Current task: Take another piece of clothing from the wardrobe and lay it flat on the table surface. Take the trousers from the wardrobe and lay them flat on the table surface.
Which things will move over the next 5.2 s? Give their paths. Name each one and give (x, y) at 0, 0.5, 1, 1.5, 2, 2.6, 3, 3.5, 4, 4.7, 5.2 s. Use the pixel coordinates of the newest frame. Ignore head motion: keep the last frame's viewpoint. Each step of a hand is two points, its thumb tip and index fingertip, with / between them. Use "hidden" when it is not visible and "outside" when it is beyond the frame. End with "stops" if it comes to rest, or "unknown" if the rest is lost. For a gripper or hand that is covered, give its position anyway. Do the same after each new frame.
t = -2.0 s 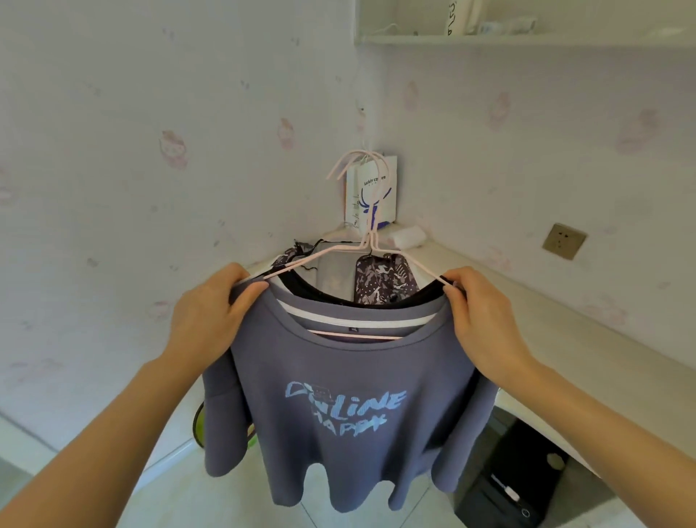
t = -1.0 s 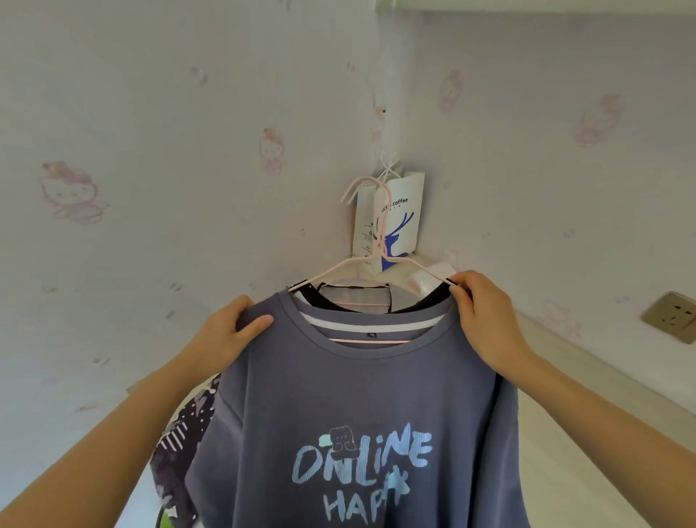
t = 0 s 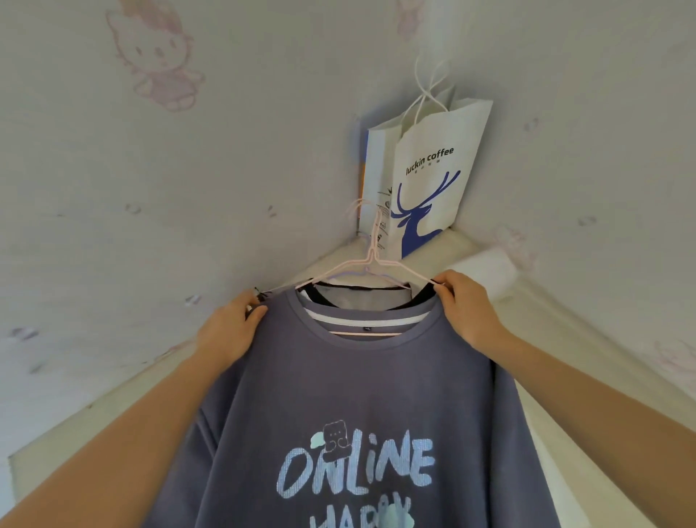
grey printed T-shirt bunch on pink hangers: (359, 446) (356, 427) (356, 432) (357, 449) (337, 487) (337, 487) (337, 487) (337, 487) (337, 487) hidden hidden
left hand: (262, 304)/(259, 310) (269, 293)/(265, 300) (272, 294)/(265, 299) (290, 343)/(284, 318) (307, 460)/(303, 422) outside outside outside unknown
right hand: (441, 283)/(431, 286) (421, 277)/(415, 280) (422, 287)/(420, 285) (419, 325)/(424, 299) (406, 463)/(418, 420) outside outside outside unknown

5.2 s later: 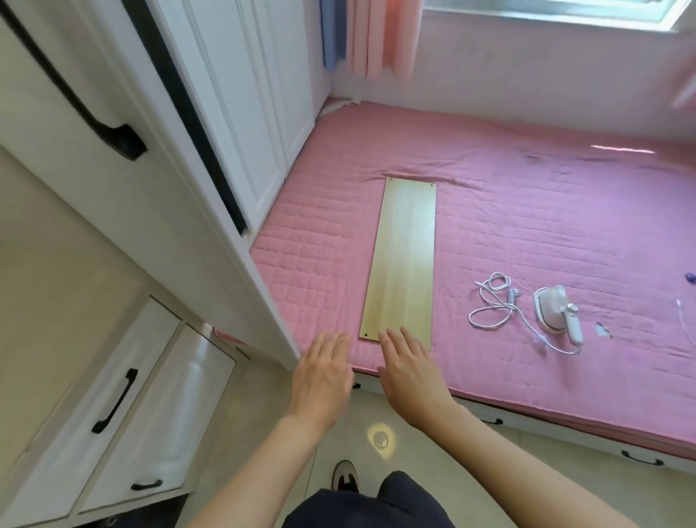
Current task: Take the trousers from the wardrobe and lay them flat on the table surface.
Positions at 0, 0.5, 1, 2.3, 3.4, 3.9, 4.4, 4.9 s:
black drawstring trousers on blue hanger: (190, 125) (190, 125) (190, 125) (190, 125) outside outside outside outside
black top on pink hanger: hidden (150, 209) (150, 209) (150, 209) (139, 123) (131, 96) (160, 104) (220, 125)
left hand: (347, 361)/(345, 329) (345, 282)/(338, 261) (297, 195)/(283, 180) outside outside outside outside outside
right hand: (388, 381)/(388, 344) (381, 270)/(377, 244) (351, 195)/(338, 173) outside outside outside outside outside

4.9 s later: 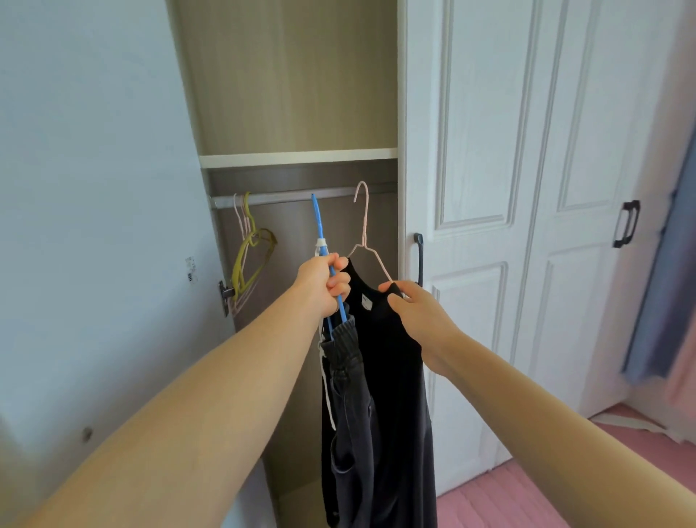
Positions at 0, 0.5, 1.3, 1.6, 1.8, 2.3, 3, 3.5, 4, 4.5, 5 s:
black drawstring trousers on blue hanger: (351, 430) outside hidden hidden hidden hidden hidden hidden hidden hidden hidden
black top on pink hanger: (400, 414) outside hidden hidden hidden hidden hidden hidden hidden hidden hidden
left hand: (334, 259)/(340, 263) (335, 319)/(332, 341) unknown
right hand: (392, 296)/(378, 288) (441, 420)/(408, 399) unknown

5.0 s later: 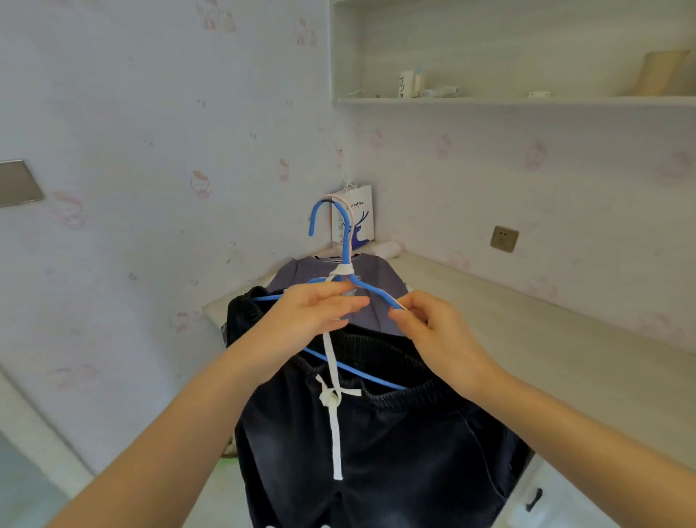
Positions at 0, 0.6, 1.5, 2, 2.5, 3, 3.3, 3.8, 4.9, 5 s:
black drawstring trousers on blue hanger: (370, 441) (380, 371) (345, 276) (344, 264) (344, 297) (343, 318) (345, 310) (344, 328) (342, 339) (342, 341)
black top on pink hanger: (375, 343) (397, 281) (411, 184) (395, 176) (381, 213) (381, 233) (379, 224) (376, 245) hidden hidden
left hand: (357, 300)/(370, 288) (324, 266)/(327, 268) (306, 172)/(303, 178) (309, 166)/(306, 173) (311, 217)/(307, 225) (292, 246)/(295, 250) (294, 234)/(296, 235) (299, 254)/(295, 251) (323, 274)/(316, 266) (327, 278)/(321, 273)
right hand: (392, 307)/(391, 320) (406, 255)/(406, 264) (365, 163)/(364, 161) (356, 159)/(357, 159) (350, 210)/(350, 212) (352, 228)/(352, 229) (352, 219)/(352, 220) (350, 241)/(352, 244) (352, 269)/(355, 258) (352, 276)/(356, 265)

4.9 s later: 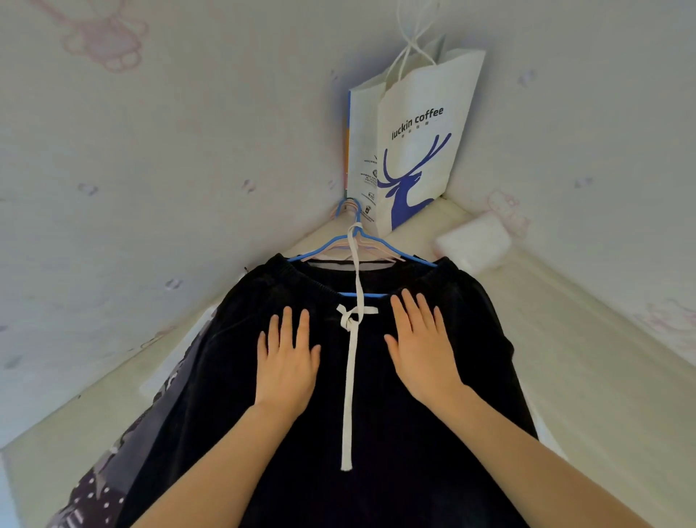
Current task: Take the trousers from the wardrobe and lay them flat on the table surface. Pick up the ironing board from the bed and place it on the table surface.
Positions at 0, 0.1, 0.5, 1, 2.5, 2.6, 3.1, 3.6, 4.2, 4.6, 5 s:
black drawstring trousers on blue hanger: (353, 419) (353, 423) (348, 450) (348, 450) (348, 450) (348, 450) hidden hidden hidden hidden hidden
left hand: (314, 349)/(300, 315) (322, 373)/(309, 340) (307, 514)/(310, 462) outside unknown
right hand: (390, 338)/(401, 301) (391, 370)/(403, 331) (378, 507)/(399, 463) outside unknown

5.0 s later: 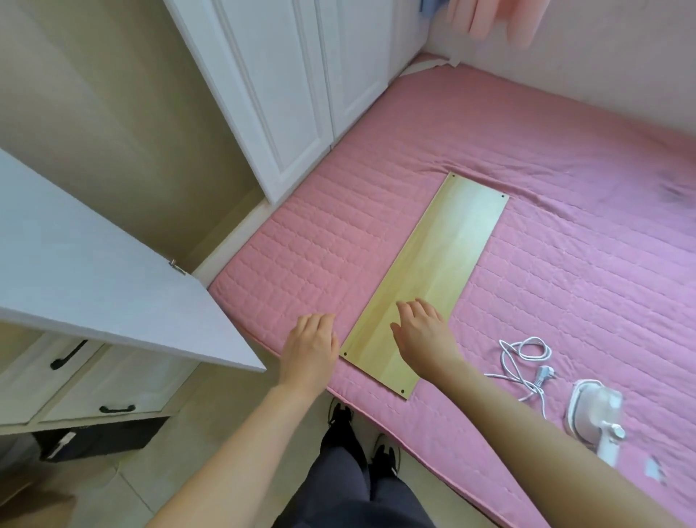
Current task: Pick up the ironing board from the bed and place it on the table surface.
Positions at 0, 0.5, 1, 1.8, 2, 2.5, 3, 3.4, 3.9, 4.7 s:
wooden ironing board: (435, 272) (435, 272) (431, 284) (424, 297) (410, 310) (393, 343) (391, 344) (365, 366) (376, 367) (377, 391)
left hand: (332, 333)/(333, 318) (356, 308)/(359, 301) (371, 301)/(370, 292) (370, 324)/(358, 309) (355, 344)/(342, 330) (328, 378)/(320, 363) (351, 339)/(343, 329) (331, 349)/(324, 355) (348, 366)/(342, 367) (361, 403)/(357, 399)
right hand: (395, 324)/(402, 308) (409, 310)/(417, 298) (434, 319)/(445, 313) (412, 335)/(430, 333) (399, 358)/(419, 357) (382, 395)/(394, 399) (396, 364)/(408, 365) (376, 393)/(384, 394) (390, 345)/(372, 330) (413, 380)/(393, 376)

